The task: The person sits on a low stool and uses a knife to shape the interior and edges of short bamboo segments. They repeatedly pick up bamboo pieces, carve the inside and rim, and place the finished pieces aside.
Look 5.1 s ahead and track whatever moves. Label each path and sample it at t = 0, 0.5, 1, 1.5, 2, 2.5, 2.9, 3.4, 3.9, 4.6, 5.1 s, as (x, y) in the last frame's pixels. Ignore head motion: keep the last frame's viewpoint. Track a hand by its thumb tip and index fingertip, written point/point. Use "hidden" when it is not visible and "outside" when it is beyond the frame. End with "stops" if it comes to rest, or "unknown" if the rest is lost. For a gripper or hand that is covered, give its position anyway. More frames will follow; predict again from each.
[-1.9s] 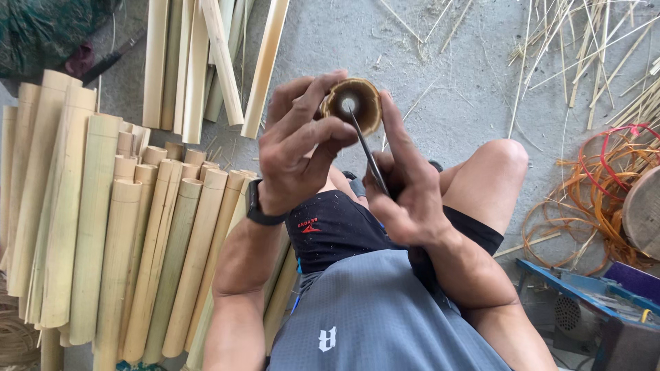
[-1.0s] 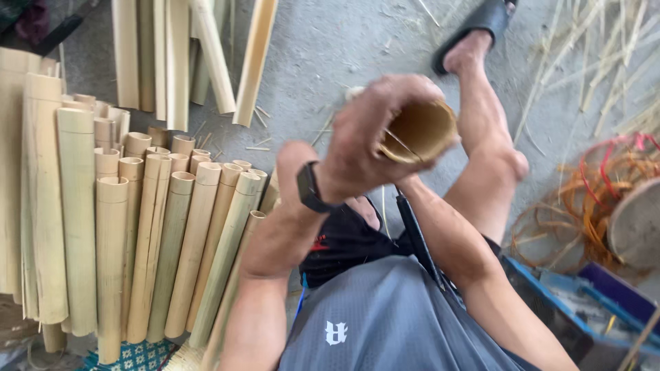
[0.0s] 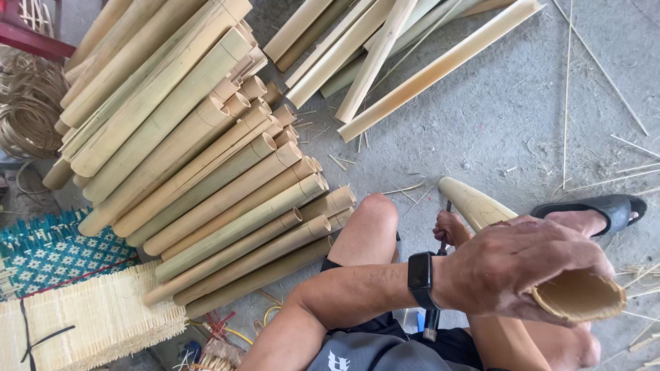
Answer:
long knife with black handle: (441, 253) (470, 307) outside outside outside outside outside outside outside (464, 317) (466, 293)
tan hollow bamboo tube: (516, 237) (488, 196) (515, 198) (523, 220) (507, 234) (463, 165) (443, 163) (471, 206) (473, 219) (480, 220) (478, 230)
left hand: (582, 318)/(591, 258) (534, 240)/(512, 175) (531, 233)/(525, 196) (553, 257)/(542, 211) (508, 258)/(520, 209) (475, 192)/(464, 142) (450, 175)/(445, 106) (485, 202)/(484, 188) (496, 218)/(502, 212) (463, 216)/(517, 227) (472, 216)/(545, 238)
right hand: (454, 236)/(468, 236) (448, 247)/(464, 243) (404, 283)/(427, 267) (651, 337)/(658, 337) (560, 330)/(605, 322) (407, 322)/(412, 300) (369, 337)/(375, 306) (471, 308)/(468, 276) (463, 296)/(467, 268) (442, 244)/(440, 233) (448, 238)/(449, 231)

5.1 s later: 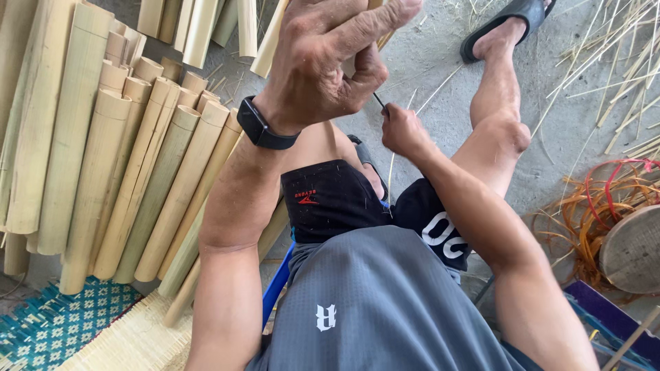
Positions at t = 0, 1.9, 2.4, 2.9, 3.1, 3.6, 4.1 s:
long knife with black handle: (410, 149) (452, 175) (456, 170) (456, 178) (440, 171) (478, 185) (500, 170)
pale green bamboo tube: (186, 258) (186, 258) (199, 193) (190, 146) (152, 46) outside outside
left hand: (356, 43)/(411, 5) outside (262, 160)/(235, 138) (266, 127)/(244, 88) (232, 44)/(202, 2) outside (419, 35)/outside
right hand: (388, 120)/(387, 114) (451, 145)/(434, 150) (459, 133)/(440, 146) (457, 133)/(443, 148) (440, 139)/(438, 150) (473, 127)/(460, 141) (455, 134)/(478, 39)

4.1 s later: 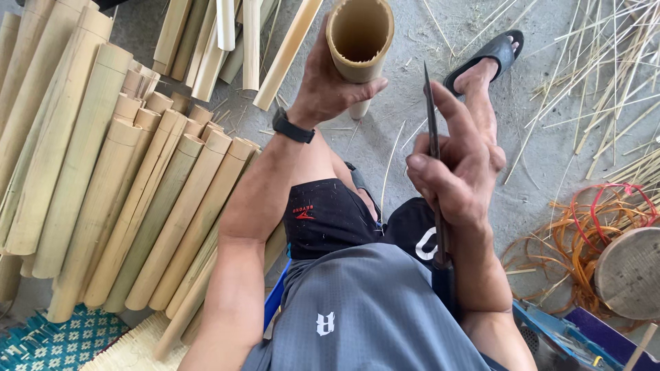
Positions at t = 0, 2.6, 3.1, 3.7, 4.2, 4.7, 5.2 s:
long knife with black handle: (437, 191) (394, 181) (392, 184) (443, 206) (411, 193) (418, 200) (412, 194)
pale green bamboo tube: (359, 54) hidden hidden hidden (461, 77) (475, 78) (476, 68)
right hand: (414, 164)/(429, 87) (380, 134)/(392, 96) (368, 118)/(378, 104) (425, 176)/(424, 103) (395, 165)/(440, 78) (399, 177)/(440, 85) (395, 175)/(421, 98)

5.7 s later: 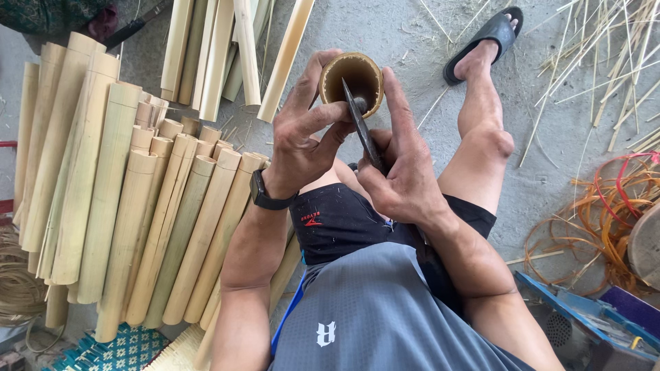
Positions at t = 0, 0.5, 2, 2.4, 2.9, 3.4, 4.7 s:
long knife with black handle: (387, 180) (388, 187) (392, 187) (384, 190) (387, 201) (391, 190) (381, 190)
pale green bamboo tube: (352, 88) (344, 84) (347, 92) (348, 96) (341, 101) stops
left hand: (361, 124)/(358, 106) (351, 120)/(342, 106) (356, 128)/(348, 113) (356, 130)/(349, 118) (354, 130)/(344, 118) stops
right hand: (375, 165)/(399, 75) (365, 147)/(374, 74) (375, 172)/(394, 83) (372, 174)/(397, 81) (362, 163)/(377, 68) (376, 172)/(389, 86) (371, 175)/(390, 85)

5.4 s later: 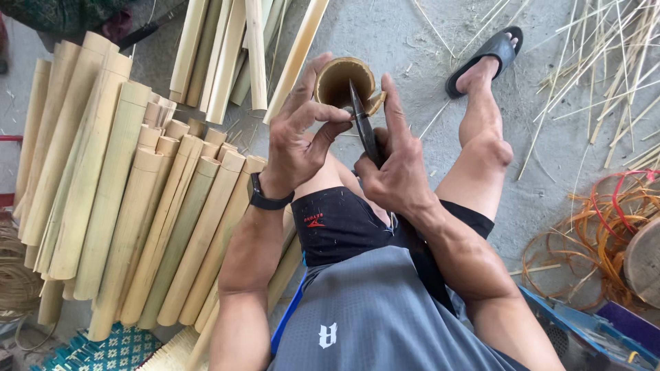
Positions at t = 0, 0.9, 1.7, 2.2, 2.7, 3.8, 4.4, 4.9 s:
right hand: (373, 159)/(394, 77) (361, 172)/(384, 82) (367, 173)/(386, 85) (363, 175)/(384, 88) (357, 175)/(373, 75) (370, 171)/(384, 78) (361, 169)/(382, 61) (375, 169)/(378, 79)

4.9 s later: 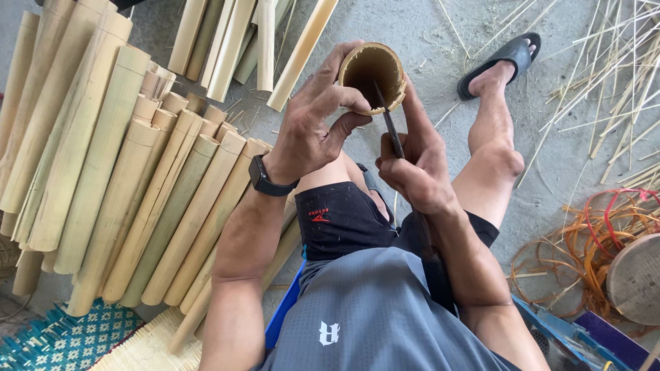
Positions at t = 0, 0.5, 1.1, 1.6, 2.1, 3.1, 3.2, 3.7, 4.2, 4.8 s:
long knife with black handle: (409, 188) (405, 184) (402, 186) (395, 201) (431, 180) (425, 199) (421, 205) (420, 209) (456, 211) (405, 189)
pale green bamboo tube: (371, 79) (367, 79) (367, 80) (357, 75) (445, 57) (230, 48) (203, 46) hidden hidden hidden
curved split bamboo slat: hidden hidden hidden hidden (343, 155) (368, 202) (368, 202) (371, 198) (355, 104) (361, 106)
left hand: (368, 118)/(362, 104) (372, 118)/(362, 100) (373, 117)/(369, 103) (368, 116)/(349, 98) (358, 194)/(344, 153) (370, 19)/outside (379, 42)/outside (367, 275)/(378, 276) (353, 122)/(351, 110) (366, 124)/(365, 107)
right hand: (391, 169)/(403, 75) (385, 173)/(413, 75) (381, 171)/(412, 71) (366, 140)/(369, 100) (413, 130)/(417, 78) (410, 182)/(417, 150) (408, 183)/(414, 152) (400, 185)/(405, 171) (451, 163)/(428, 140) (383, 163)/(397, 87)

